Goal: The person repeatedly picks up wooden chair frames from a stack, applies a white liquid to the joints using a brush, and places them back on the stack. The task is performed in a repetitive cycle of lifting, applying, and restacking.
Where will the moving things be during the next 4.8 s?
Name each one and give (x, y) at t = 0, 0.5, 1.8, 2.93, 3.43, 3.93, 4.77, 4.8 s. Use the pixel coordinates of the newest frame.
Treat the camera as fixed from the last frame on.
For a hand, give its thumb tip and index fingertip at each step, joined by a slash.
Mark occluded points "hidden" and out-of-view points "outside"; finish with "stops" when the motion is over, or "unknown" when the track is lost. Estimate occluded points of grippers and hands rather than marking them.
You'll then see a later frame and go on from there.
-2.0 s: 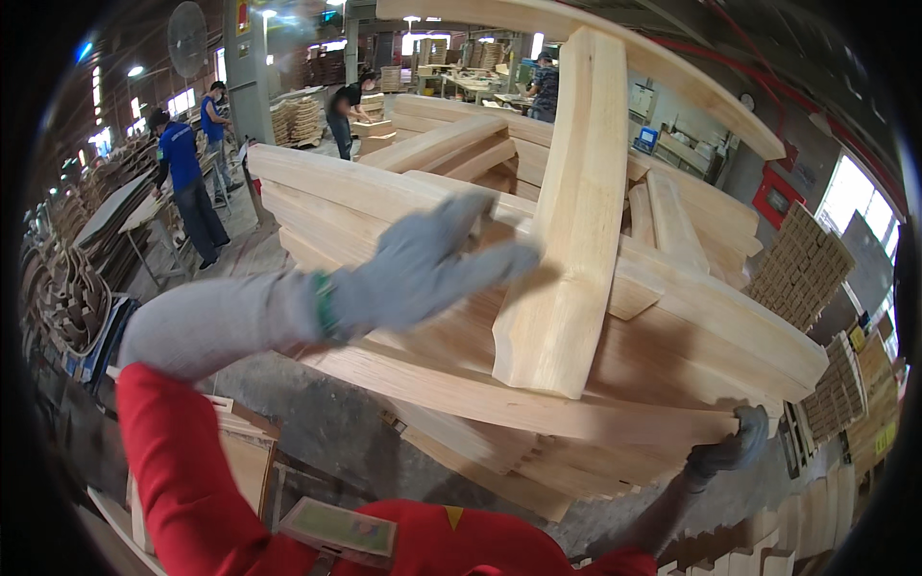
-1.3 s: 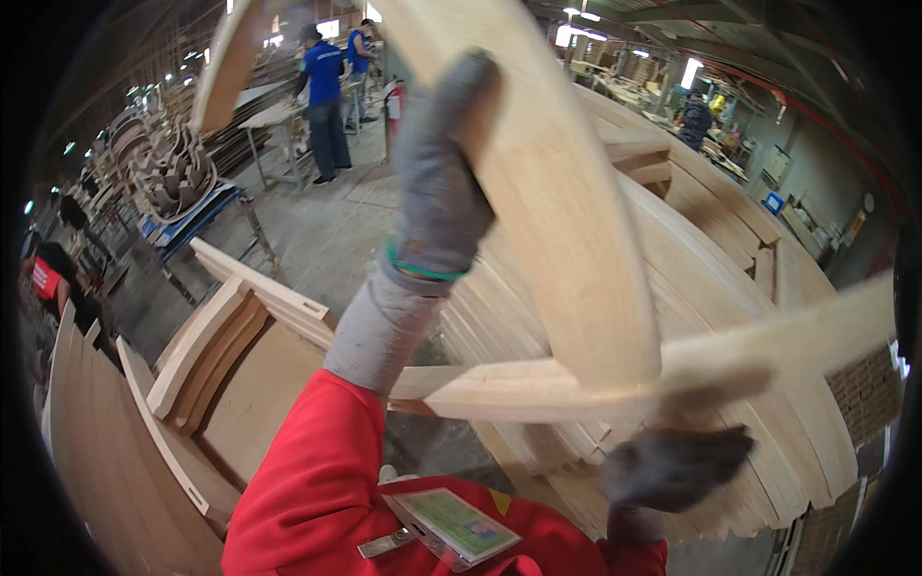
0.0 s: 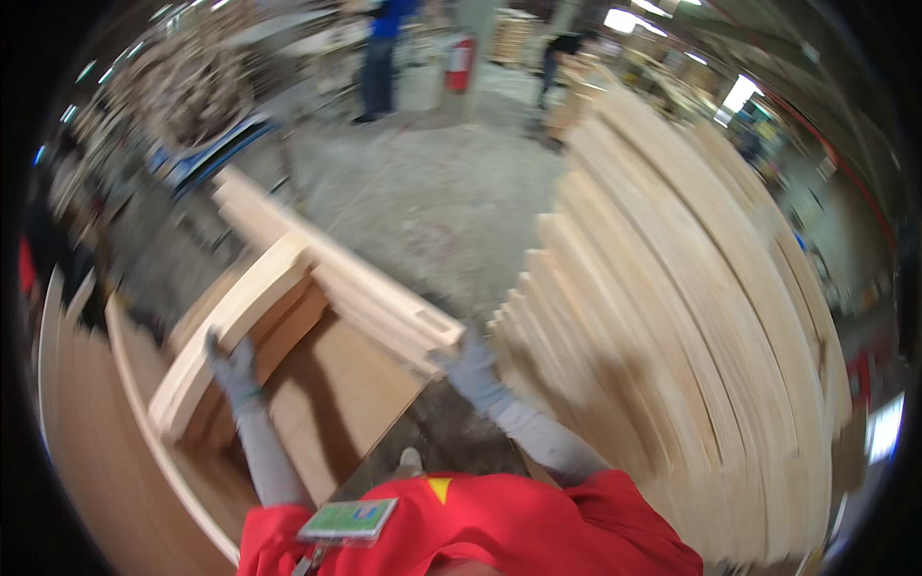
wooden H-shaped chair frame: (763, 233) (763, 233) (756, 246) (86, 263) (190, 326) (212, 308) (523, 490) (523, 490)
left hand: (214, 334)/(213, 322) (622, 223)/(601, 137) (717, 312)/(695, 270) (120, 239)/(67, 245) (189, 304)/(200, 294) (208, 315)/(203, 303) (758, 346)/(777, 294) (766, 349)/(784, 303)
right hand: (427, 352)/(452, 327) (679, 368)/(734, 344) (704, 466)/(725, 461) (522, 437)/(521, 419) (443, 340)/(459, 317) (433, 358)/(433, 340) (822, 490)/(834, 489) (824, 494)/(834, 492)

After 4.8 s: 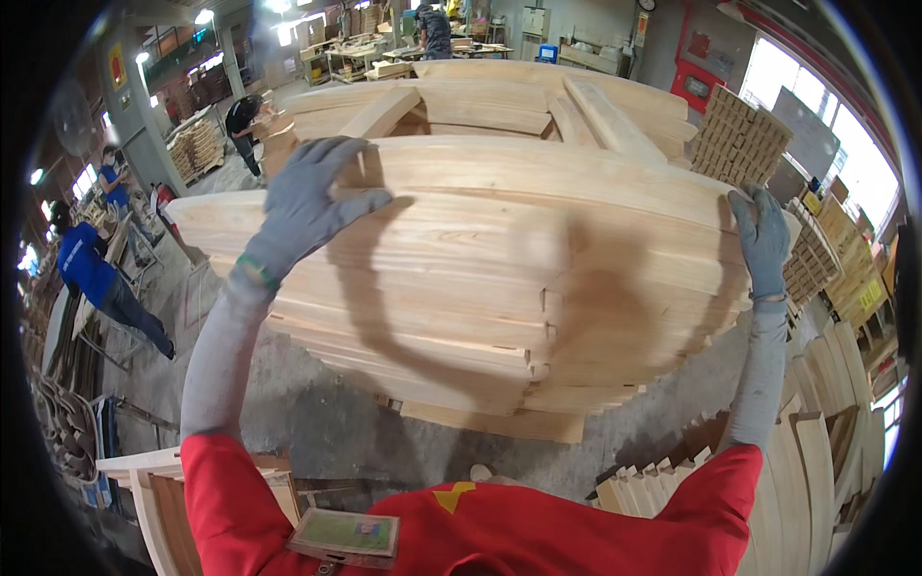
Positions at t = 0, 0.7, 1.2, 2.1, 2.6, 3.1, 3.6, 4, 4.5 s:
wooden H-shaped chair frame: (608, 118) (555, 109) (436, 167) (484, 113) (419, 107) (77, 409) hidden hidden (141, 547)
left hand: (385, 200)/(360, 142) (264, 177)/(242, 162) (171, 243)/(182, 236) (352, 297)/(385, 271) (260, 310)/(307, 292) unknown
right hand: (734, 201)/(747, 184) (732, 192)/(740, 184) (657, 385)/(650, 318) (643, 210)/(699, 145) (712, 116)/(710, 91) (303, 251)/(274, 180) (149, 433)/(140, 424) (119, 435)/(121, 432) (188, 388)/(176, 360)

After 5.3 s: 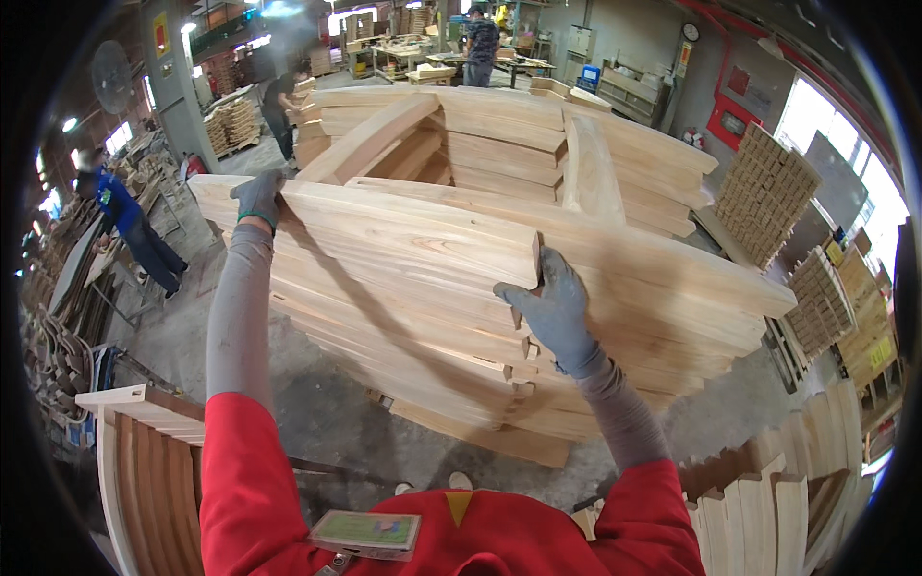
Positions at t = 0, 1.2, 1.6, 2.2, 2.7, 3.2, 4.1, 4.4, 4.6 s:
wooden H-shaped chair frame: (372, 137) (293, 171) (301, 213) (236, 158) hidden hidden hidden hidden hidden
left hand: (266, 169)/(232, 193) (244, 295)/(255, 284) (275, 346)/(296, 329) (217, 353)/(239, 326) unknown
right hand: (494, 297)/(519, 264) (460, 431)/(463, 393) (514, 119)/(512, 17) unknown

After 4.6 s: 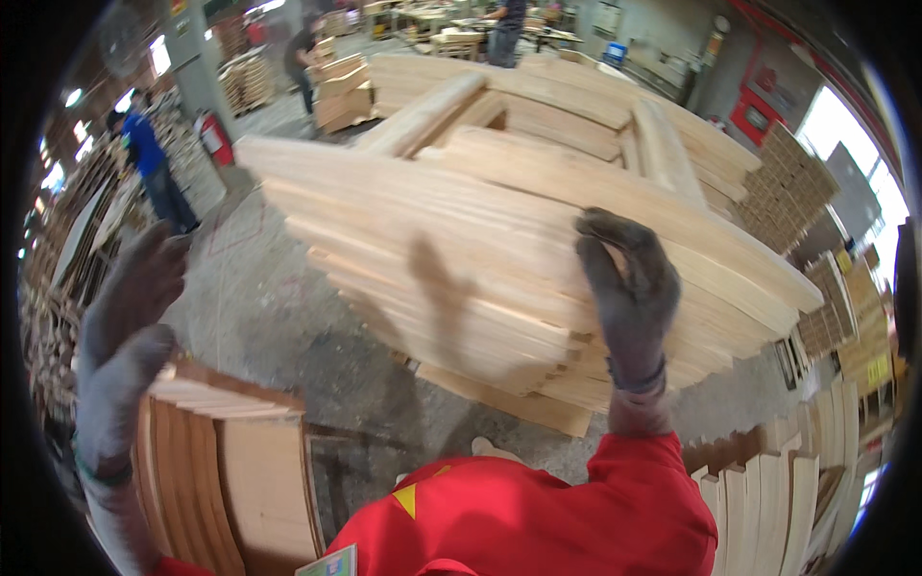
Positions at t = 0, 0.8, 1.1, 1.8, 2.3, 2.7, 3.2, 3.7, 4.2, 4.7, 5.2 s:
wooden H-shaped chair frame: (102, 473) (102, 473) (102, 473) (102, 473) (102, 473) (102, 473) (102, 473) (102, 473) (102, 473) (102, 473) (111, 492)
wooden H-shaped chair frame: (663, 148) (696, 142) (675, 204) (633, 202) (671, 206) (733, 164) hidden hidden hidden hidden hidden
left hand: (168, 339)/(159, 228) (564, 137)/(508, 78) (420, 324)/(383, 266) (598, 194)/(595, 121) (701, 198)/(678, 183) (806, 91)/(730, 14) unknown
right hand: (577, 245)/(595, 226) (744, 261)/(767, 235) (724, 361)/(756, 318) (657, 383)/(676, 355) (626, 397)/(630, 374) (682, 344)/(713, 331) (466, 454)/(447, 375) (290, 330)/(304, 257) (158, 340)/(155, 286) (200, 343)/(196, 317) (198, 340)/(194, 313)

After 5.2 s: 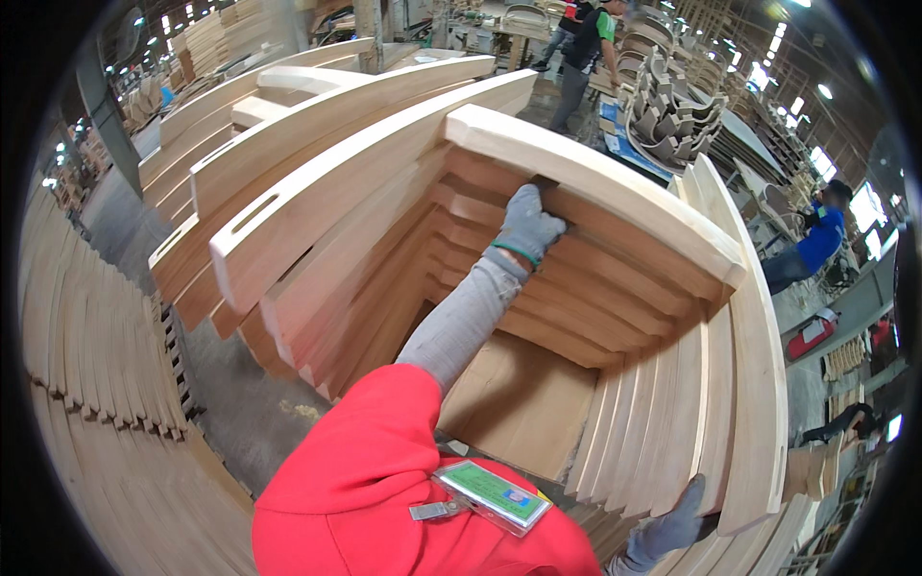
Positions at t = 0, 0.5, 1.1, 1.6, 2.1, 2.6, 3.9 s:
wooden H-shaped chair frame: (591, 223) (572, 217) hidden hidden hidden hidden hidden
left hand: (565, 217)/(552, 182) (566, 207)/(558, 181) (293, 371)/(178, 350) (333, 276)/(300, 232) (257, 455)/(255, 436) (175, 425)/(175, 416) (174, 266)/(178, 264)
right hand: (693, 485)/(716, 482) (696, 477)/(701, 473) (719, 465)/(758, 472) (748, 436)/(774, 454) (410, 478)/(426, 467) (229, 387)/(232, 376) (218, 312)/(228, 312)

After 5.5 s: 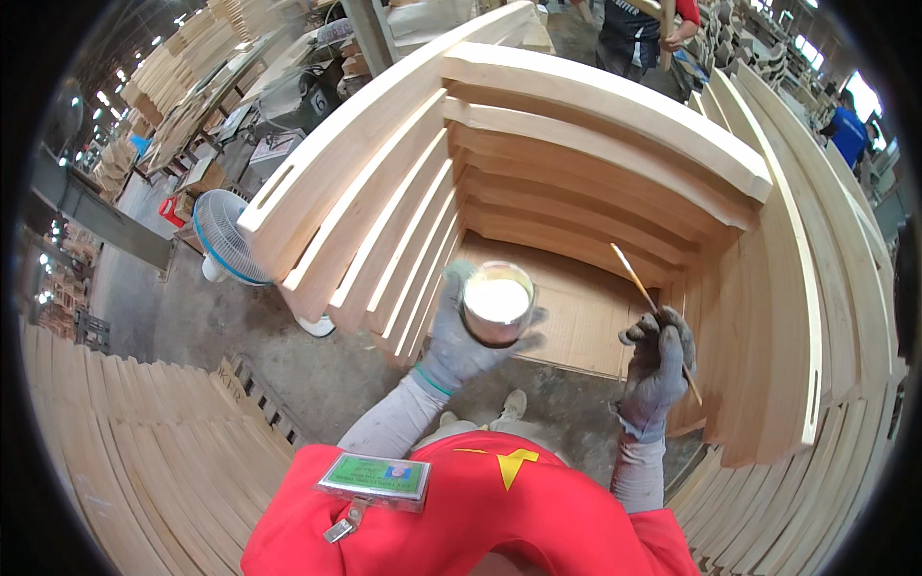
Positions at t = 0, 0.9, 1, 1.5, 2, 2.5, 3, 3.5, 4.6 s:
wooden H-shaped chair frame: (612, 101) (658, 142) (664, 135) (626, 89) (566, 71) stops
small cup of white glue: (497, 302) (210, 287) (216, 291) (234, 202) (234, 369) (245, 388) (248, 378) (274, 359) (276, 345)
thin wooden brush: (657, 320) (790, 525) (798, 503) (680, 509) (364, 407) (265, 443) (291, 432) (288, 371) (297, 163)
flat grey metal scraper: hidden (175, 232) (180, 227) (205, 158) (180, 345) (180, 361) (182, 359) (207, 352) (209, 338)
left hand: (464, 276)/(512, 274) (250, 297)/(217, 243) (255, 291)/(227, 235) (255, 228)/(247, 183) (194, 354)/(232, 316) (208, 365)/(234, 332) (215, 361)/(239, 327) (235, 356)/(261, 314) (309, 357)/(265, 315)
right hand: (670, 334)/(662, 308) (767, 483)/(781, 480) (767, 464)/(779, 465) (825, 387)/(836, 362) (439, 402)/(436, 377) (320, 441)/(307, 404) (352, 421)/(340, 404) (316, 353)/(320, 328) (263, 177)/(291, 167)

